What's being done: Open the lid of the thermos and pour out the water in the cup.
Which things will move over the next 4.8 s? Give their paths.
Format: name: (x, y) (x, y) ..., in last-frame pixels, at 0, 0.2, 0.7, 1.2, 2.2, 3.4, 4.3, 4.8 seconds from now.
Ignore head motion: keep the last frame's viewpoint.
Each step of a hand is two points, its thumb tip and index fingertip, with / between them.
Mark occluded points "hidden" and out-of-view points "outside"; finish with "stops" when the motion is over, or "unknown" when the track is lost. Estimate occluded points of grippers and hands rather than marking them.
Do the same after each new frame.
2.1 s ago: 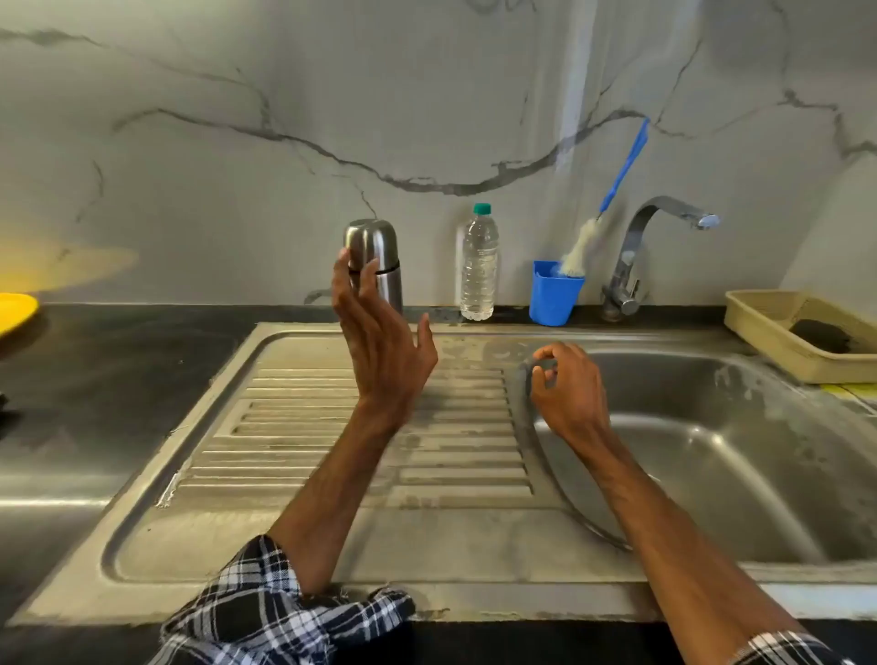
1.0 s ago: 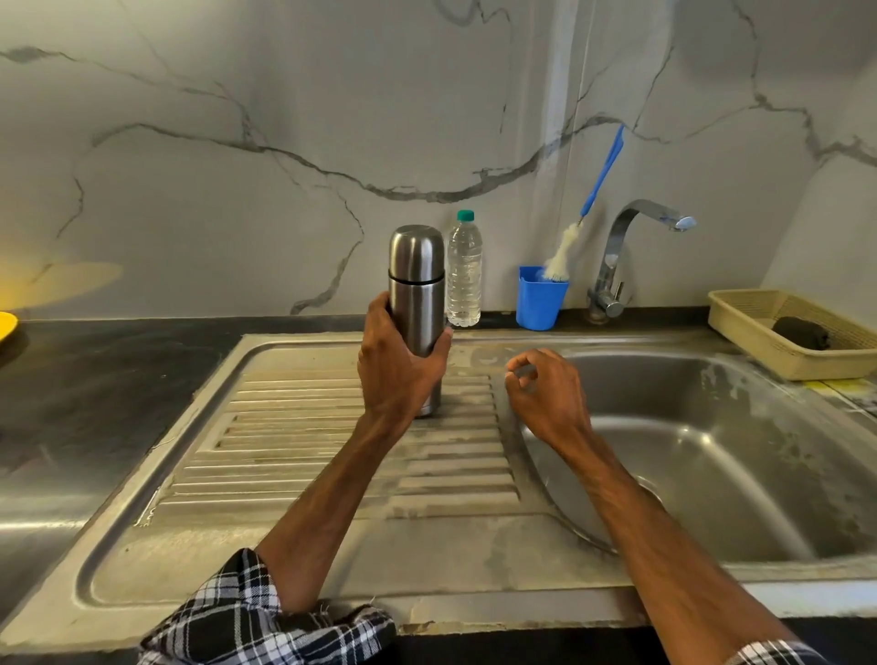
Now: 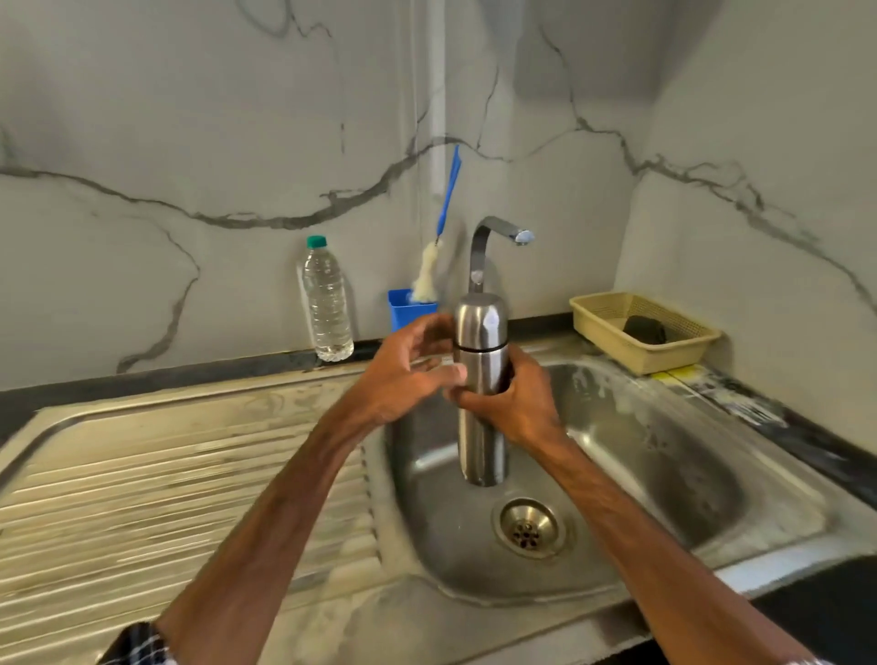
steel thermos body: (481, 415) (468, 437) (468, 433) (473, 430) (470, 425) (475, 428) (453, 442) (448, 446)
steel thermos cap: (481, 322) (452, 343) (450, 340) (465, 337) (457, 337) (466, 335) (341, 356) (292, 389)
left hand: (467, 375)/(457, 325) (464, 364)/(453, 321) (483, 343)/(455, 329) (472, 372)/(451, 326) (494, 359)/(433, 328) (481, 356)/(461, 330) (366, 360)/(323, 346) (310, 400)/(270, 386)
right hand: (448, 395)/(477, 356) (434, 424)/(457, 383) (431, 414)/(458, 388) (437, 408)/(466, 374) (434, 407)/(462, 364) (440, 407)/(470, 375) (416, 435)/(440, 393) (410, 441)/(435, 395)

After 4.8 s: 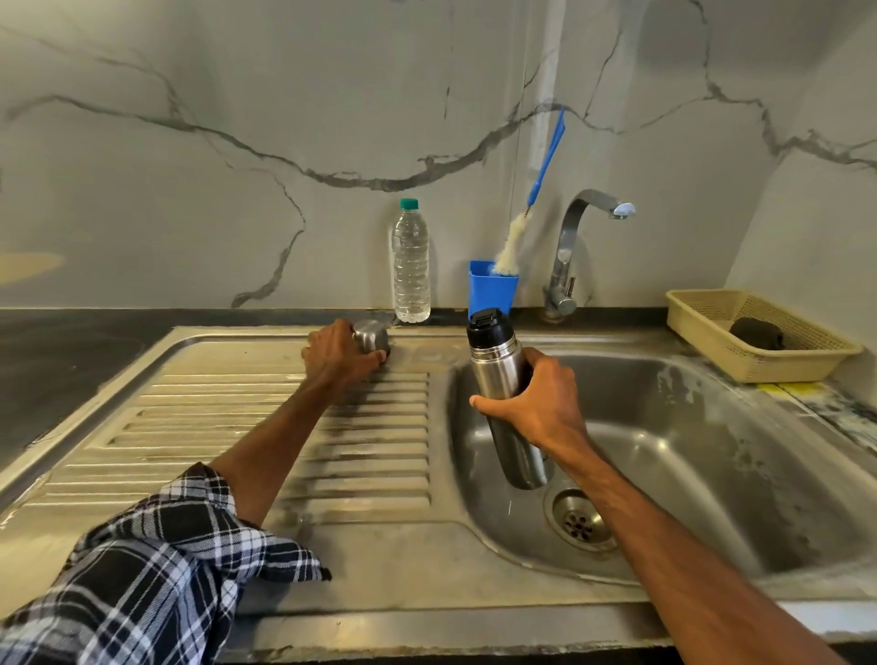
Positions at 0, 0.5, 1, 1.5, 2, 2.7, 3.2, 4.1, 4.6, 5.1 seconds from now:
steel thermos body: (510, 415) (511, 417) (516, 410) (517, 405) (540, 412) (539, 406) (533, 406) (540, 392) stops
steel thermos cap: (370, 340) (343, 339) stops
black thermos stopper: (489, 328) (489, 328) (506, 319) (520, 305) (537, 309) (542, 310) (535, 310) (545, 302) stops
left hand: (385, 353)/(351, 336) (360, 355)/(325, 333) (473, 299)/(448, 289) (533, 321)/(532, 294) (575, 308)/(524, 300) (581, 314)/(524, 296) (559, 327)/(547, 311) (572, 313)/(553, 294) (581, 309)/(558, 294) (578, 324)/(552, 295)
right hand: (473, 403)/(504, 365) (474, 403)/(504, 362) (480, 396)/(511, 360) (489, 386)/(516, 357) (511, 381)/(540, 364) (509, 377)/(541, 358) (502, 381)/(532, 352) (513, 374)/(545, 348) stops

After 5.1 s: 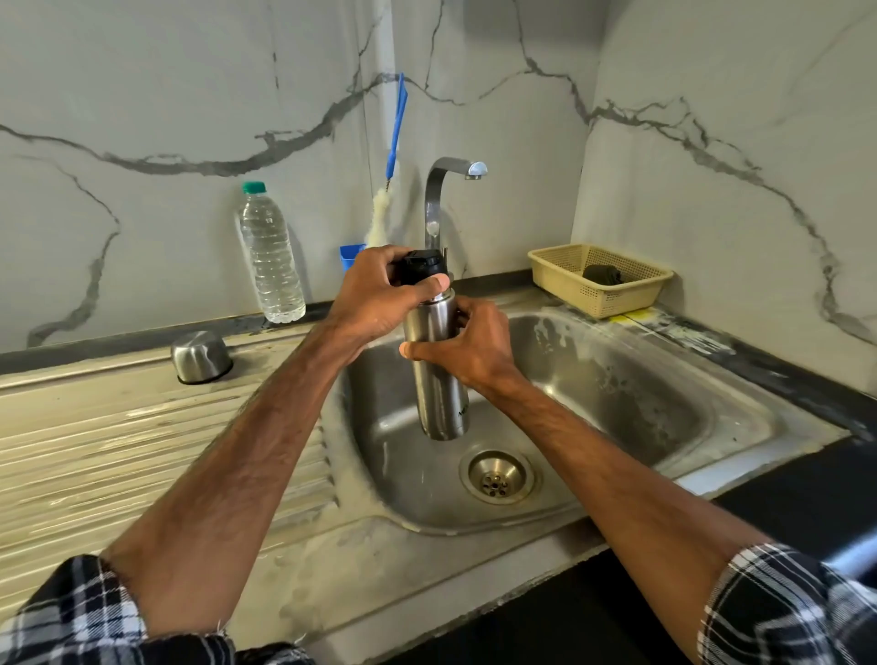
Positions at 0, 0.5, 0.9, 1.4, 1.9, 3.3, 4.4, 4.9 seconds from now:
steel thermos body: (437, 366) (434, 372) (434, 372) (431, 371) (394, 367) (422, 346) (530, 322) (527, 312)
black thermos stopper: (421, 266) (416, 271) (409, 274) (383, 251) (283, 289) (255, 343) stops
left hand: (456, 282)/(427, 260) (448, 277)/(410, 254) (443, 273)/(396, 259) (424, 253)/(376, 240) (313, 286)/(288, 283) (344, 341)/(336, 324) (367, 384)/(359, 362) (363, 379)/(354, 362)
right hand: (403, 349)/(432, 320) (402, 353)/(433, 324) (402, 361)/(430, 324) (398, 366)/(425, 336) (355, 361)/(392, 328) (391, 347)/(426, 308) (494, 356)/(491, 285) (499, 349)/(488, 277)

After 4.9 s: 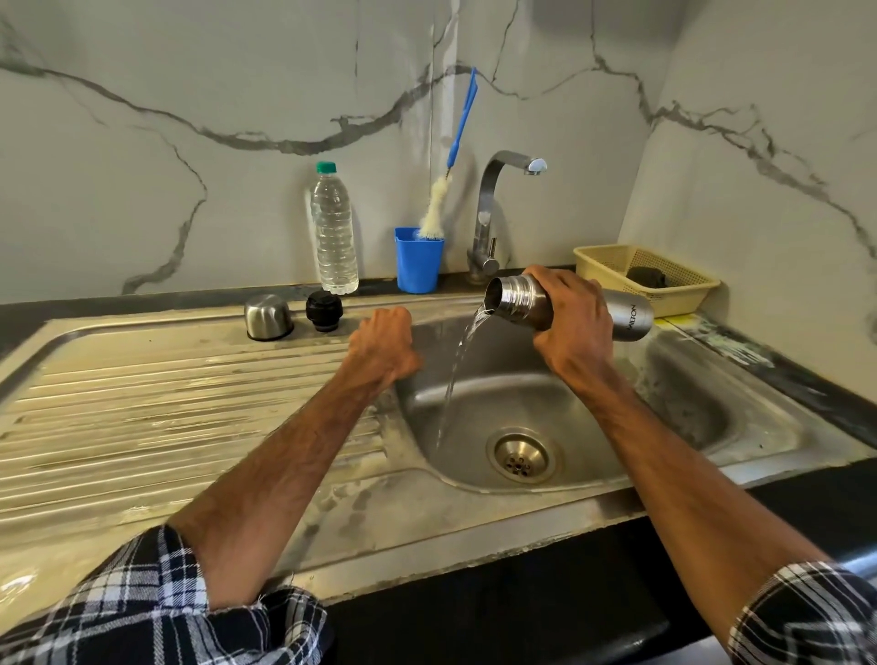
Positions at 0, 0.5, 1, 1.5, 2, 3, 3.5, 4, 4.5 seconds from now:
steel thermos body: (570, 306) (568, 303) (567, 298) (570, 294) (572, 289) (573, 284) (577, 280) (576, 276) (570, 274)
right hand: (539, 337)/(536, 269) (534, 335)/(531, 268) (533, 330)/(528, 265) (532, 326)/(528, 262) (534, 321)/(529, 258) (533, 316)/(524, 255) (534, 314)/(527, 255) (535, 311)/(525, 254) (528, 313)/(518, 256)

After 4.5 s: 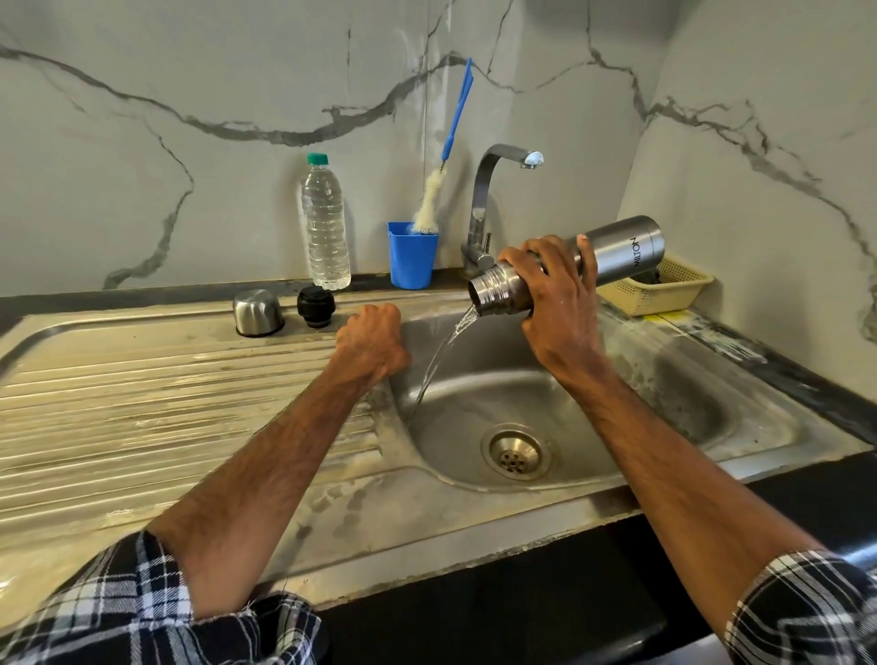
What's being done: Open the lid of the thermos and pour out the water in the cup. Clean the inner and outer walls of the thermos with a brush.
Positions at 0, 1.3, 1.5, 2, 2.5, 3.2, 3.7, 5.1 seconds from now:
steel thermos body: (567, 269) (527, 281) (522, 288) (539, 289) (533, 290) (526, 300) (502, 270) (425, 304)
left hand: (398, 354)/(389, 334) (398, 354)/(389, 328) (399, 356)/(388, 329) (402, 358)/(390, 328) (398, 356)/(389, 325) (486, 329)/(454, 320) (450, 315)/(428, 284) (428, 299)/(421, 279)
right hand: (524, 309)/(514, 250) (489, 341)/(467, 295) (486, 348)/(462, 303) (500, 345)/(478, 293) (494, 347)/(475, 295) (522, 266)/(552, 266) (562, 245)/(554, 254) (437, 367)/(442, 321)

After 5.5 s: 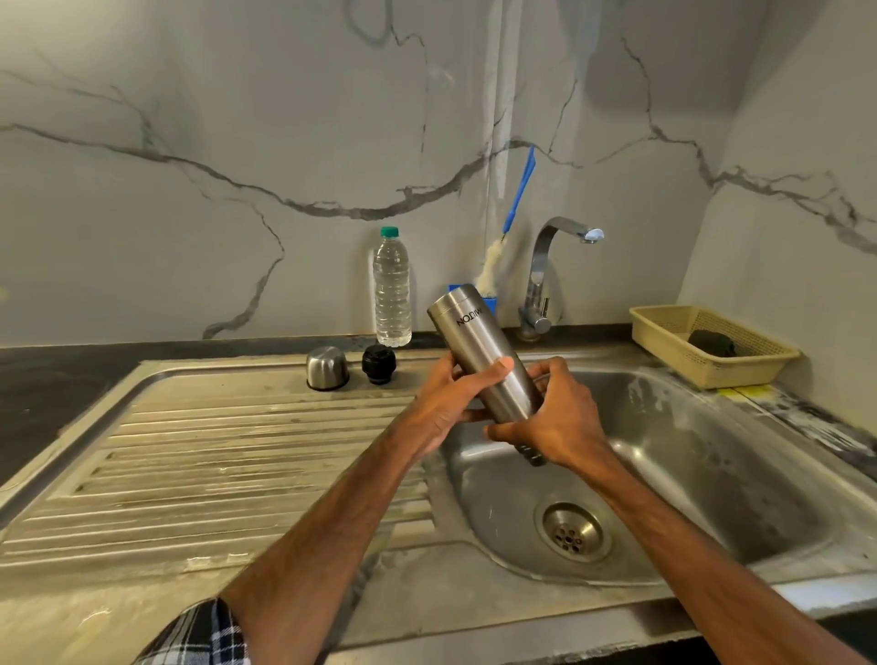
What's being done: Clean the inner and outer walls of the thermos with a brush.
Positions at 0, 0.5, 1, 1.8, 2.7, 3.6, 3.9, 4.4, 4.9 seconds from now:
steel thermos body: (489, 370) (460, 356) (452, 357) (458, 360) (446, 354) (395, 330) (392, 335) (427, 340) (410, 338)
blue and white bottle brush: (500, 243) (500, 243) (490, 238) (492, 234) (582, 209) (607, 396) (596, 395) (577, 387) (555, 386)
left hand: (511, 370)/(490, 355) (464, 354)/(451, 346) (452, 356)/(440, 346) (457, 358)/(446, 347) (446, 352)/(434, 345) (400, 327)/(392, 328) (398, 326)/(384, 336) (434, 330)/(415, 340) (420, 330)/(404, 338)
right hand: (489, 432)/(527, 373) (518, 295)/(517, 304) (487, 223)/(494, 229) (487, 223)/(493, 227) (594, 186)/(599, 186) (635, 415)/(633, 407) (615, 414)/(613, 405) (590, 394)/(592, 391) (573, 382)/(549, 406)

